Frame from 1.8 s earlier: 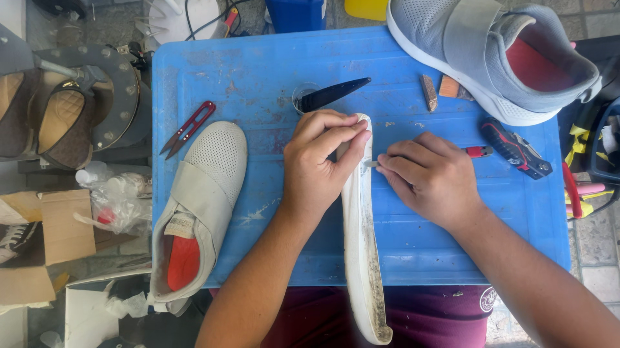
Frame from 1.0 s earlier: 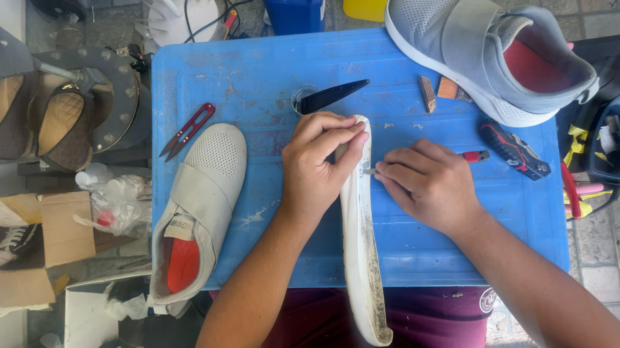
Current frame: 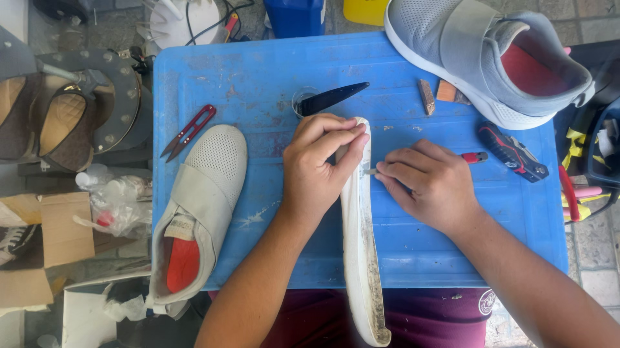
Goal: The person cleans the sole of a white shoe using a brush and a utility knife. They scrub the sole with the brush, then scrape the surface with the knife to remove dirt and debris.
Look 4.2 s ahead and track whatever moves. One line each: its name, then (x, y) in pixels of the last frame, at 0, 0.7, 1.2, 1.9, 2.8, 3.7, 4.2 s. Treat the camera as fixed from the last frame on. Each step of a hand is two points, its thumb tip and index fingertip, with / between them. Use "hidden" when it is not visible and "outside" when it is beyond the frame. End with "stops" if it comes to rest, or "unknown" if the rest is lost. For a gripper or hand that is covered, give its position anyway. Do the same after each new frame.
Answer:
right hand: (379, 174)/(383, 168) (380, 174)/(382, 166) (378, 176)/(381, 168) (379, 174)/(381, 167) (380, 171)/(383, 165) (379, 165)/(380, 156) (379, 165)/(381, 157)

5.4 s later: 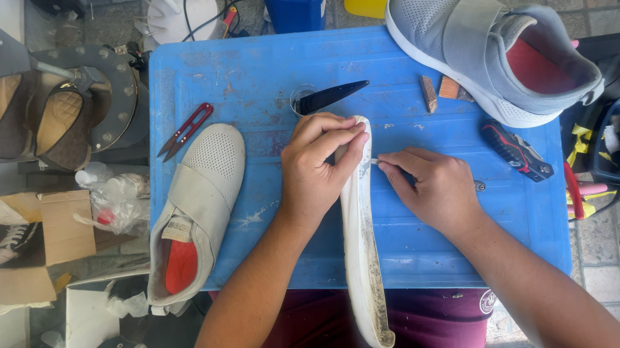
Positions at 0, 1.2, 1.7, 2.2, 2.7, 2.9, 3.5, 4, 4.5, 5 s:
right hand: (382, 167)/(383, 161) (374, 167)/(381, 160) (367, 165)/(380, 165) (383, 161)/(384, 153) (382, 167)/(380, 158) (382, 168)/(379, 160) stops

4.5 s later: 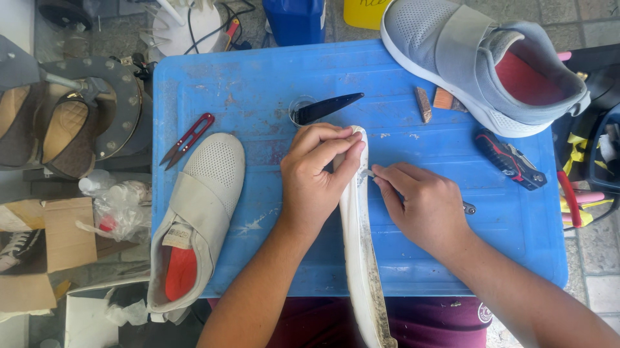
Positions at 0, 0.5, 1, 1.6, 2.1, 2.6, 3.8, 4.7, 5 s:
slim red and black utility knife: (420, 190) (420, 191) (422, 194) (418, 193) (417, 193) (418, 195) (419, 184) (416, 173) (424, 169)

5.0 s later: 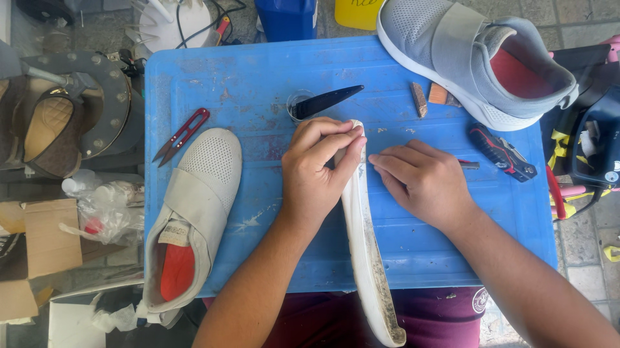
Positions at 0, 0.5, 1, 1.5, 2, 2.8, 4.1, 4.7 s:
slim red and black utility knife: (422, 163) (420, 174) (423, 173) (426, 171) (423, 180) (432, 223) (425, 170) (422, 172)
right hand: (380, 171)/(375, 160) (376, 184)/(371, 176) (376, 180)/(372, 170) (377, 178)/(375, 169) (379, 191)/(375, 183) (386, 231)/(384, 224) (381, 182)/(377, 176) (382, 166)/(377, 156)

